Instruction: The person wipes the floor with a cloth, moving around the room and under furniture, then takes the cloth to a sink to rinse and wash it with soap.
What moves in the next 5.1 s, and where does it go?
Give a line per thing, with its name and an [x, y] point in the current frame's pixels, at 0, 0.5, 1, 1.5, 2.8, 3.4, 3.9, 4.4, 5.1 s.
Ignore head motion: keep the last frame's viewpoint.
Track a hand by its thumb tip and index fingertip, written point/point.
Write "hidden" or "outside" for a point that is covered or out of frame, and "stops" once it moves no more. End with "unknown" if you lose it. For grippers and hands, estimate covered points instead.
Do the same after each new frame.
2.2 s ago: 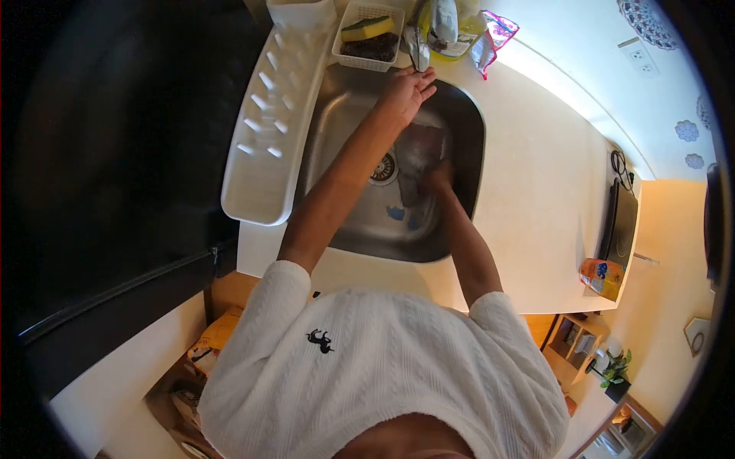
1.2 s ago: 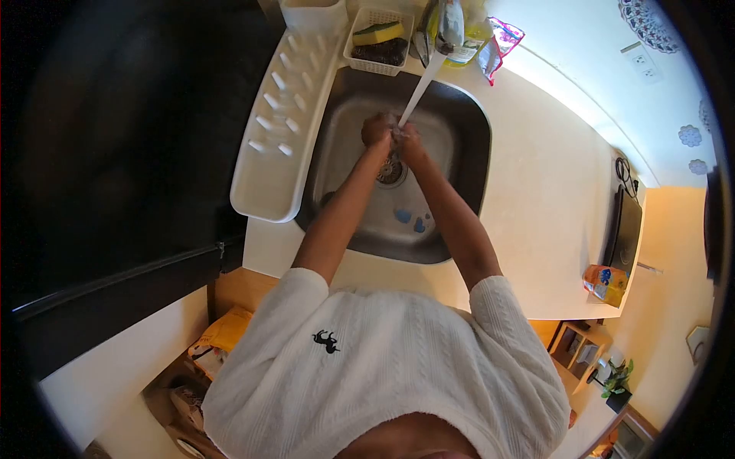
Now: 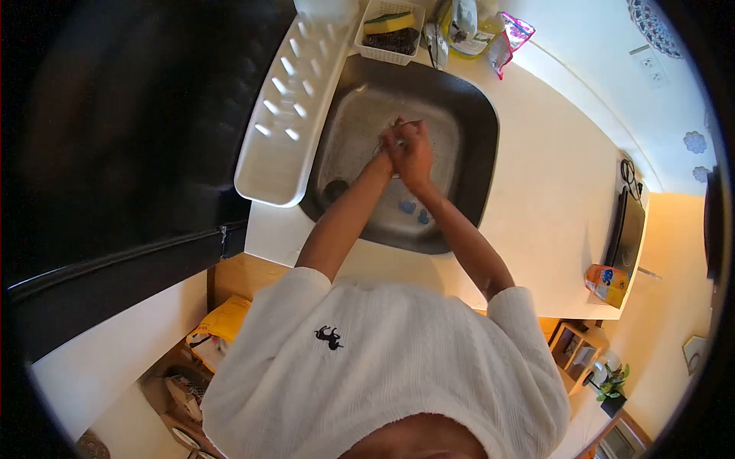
pink cloth: [397, 138] [407, 140] [405, 148] [399, 132] [406, 135] [406, 114] [411, 121] [429, 104] [409, 107]
left hand: [402, 126]/[408, 132] [407, 135]/[415, 142] [403, 131]/[413, 132] [407, 115]/[406, 122] [406, 112]/[409, 120] [401, 102]/[407, 99] [409, 111]/[413, 112] [429, 91]/[420, 90] [416, 103]/[413, 109]
right hand: [389, 132]/[398, 131] [403, 133]/[405, 135] [412, 123]/[413, 127] [432, 73]/[423, 71] [410, 122]/[404, 122] [388, 110]/[389, 98] [411, 98]/[407, 94] [438, 94]/[420, 90] [401, 96]/[396, 97]

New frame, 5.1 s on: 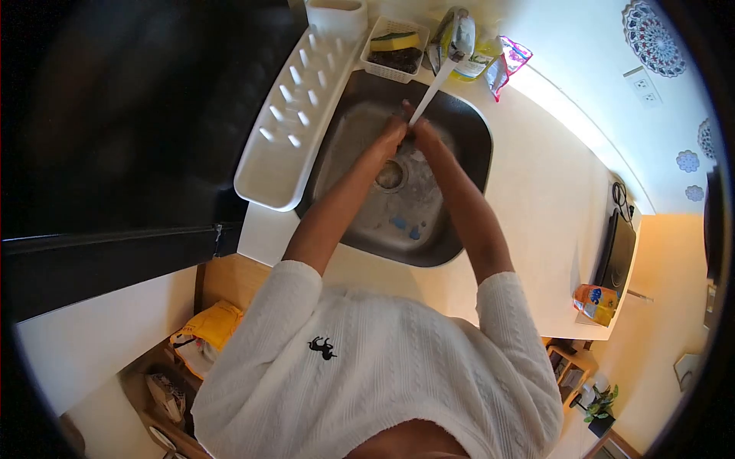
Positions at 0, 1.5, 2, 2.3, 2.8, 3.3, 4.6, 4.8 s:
pink cloth: [408, 124] [418, 149] [403, 149] [411, 143] [425, 130] stops
left hand: [415, 120]/[411, 126] [421, 117]/[427, 125] [402, 124]/[402, 132] [406, 125]/[408, 122] [437, 110]/[441, 84] [430, 105]/[422, 103] [438, 95]/[428, 107] [430, 86]/[422, 107]
right hand: [400, 114]/[395, 114] [417, 133]/[405, 134] [402, 140]/[410, 137] [391, 111]/[386, 113] [422, 104]/[425, 101] [451, 113]/[435, 82] [400, 143]/[399, 143] [397, 146]/[398, 146]

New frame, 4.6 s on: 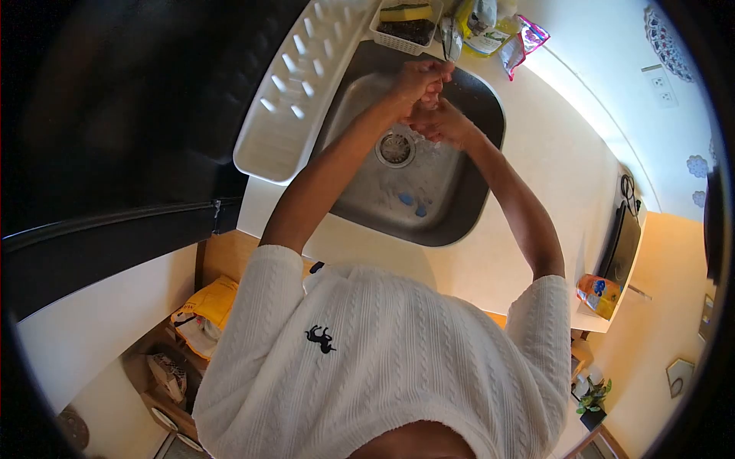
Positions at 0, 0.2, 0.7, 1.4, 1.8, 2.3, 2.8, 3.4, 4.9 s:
pink cloth: [431, 99] [432, 101] [430, 123] [492, 138] [516, 183] [501, 178] stops
pink detergent sachet: [531, 34] [531, 34] [531, 34] [531, 34] [552, 42] [558, 193] [529, 208] [521, 210] [519, 218]
left hand: [454, 68]/[442, 80] [445, 58]/[436, 80] [428, 112]/[426, 115] [497, 132]/[500, 136] [499, 176]/[497, 178] [536, 217]/[535, 195] [520, 230]/[524, 223] [516, 226]/[520, 228] [512, 229]/[512, 237]
right hand: [411, 116]/[410, 116] [407, 119]/[408, 120] [410, 135]/[411, 143] [529, 71]/[536, 67] [568, 49]/[570, 51] [580, 181]/[578, 176] [522, 229]/[521, 213] [515, 218]/[511, 216] [517, 202]/[515, 206]

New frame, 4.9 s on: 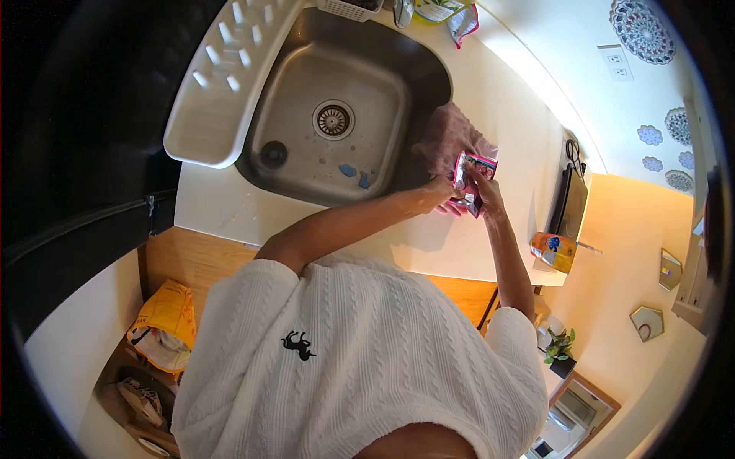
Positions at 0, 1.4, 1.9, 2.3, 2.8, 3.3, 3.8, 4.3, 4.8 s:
pink cloth: [449, 140] [449, 140] [449, 140] [460, 155] [445, 85] [373, 50] [385, 82] [382, 62] [400, 57]
pink detergent sachet: [473, 181] [521, 101] [485, 13] stops
left hand: [466, 192]/[465, 201] [452, 169]/[456, 181] [404, 131]/[411, 135] [445, 130]/[429, 134] [433, 95]/[442, 90] [359, 53]/[364, 55] [380, 61]/[378, 59] [382, 51]/[376, 50] [377, 32]/[380, 40]
right hand: [468, 166]/[465, 170] [536, 98]/[535, 94] [492, 27]/[502, 25] [482, 165]/[492, 167] [434, 81]/[439, 67] [367, 62]/[351, 58] [373, 38]/[359, 38] [407, 38]/[402, 19] [383, 42]/[392, 42]

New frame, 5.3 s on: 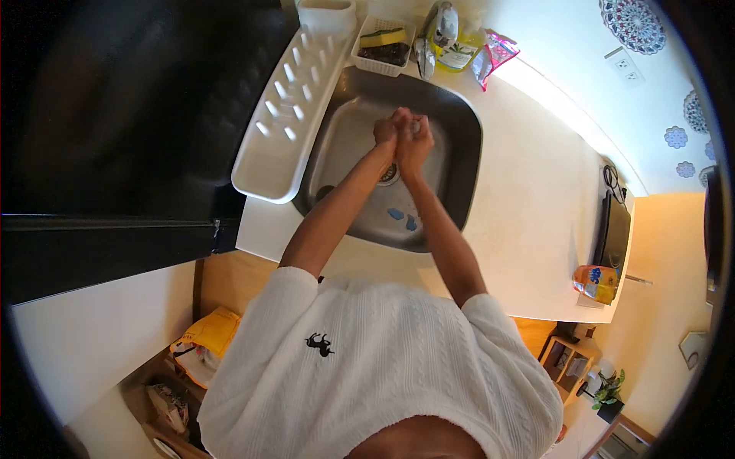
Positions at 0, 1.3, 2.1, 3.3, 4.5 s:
pink cloth: [411, 125] [406, 109] [394, 124] [390, 234] outside
left hand: [400, 104]/[403, 120] [431, 109]/[435, 101] [388, 81]/[393, 113] [396, 191]/[385, 179] [279, 453]/[276, 454]
right hand: [404, 115]/[410, 122] [388, 143]/[380, 139] [377, 142]/[380, 134] [456, 140]/[446, 116] [267, 449]/[266, 445]

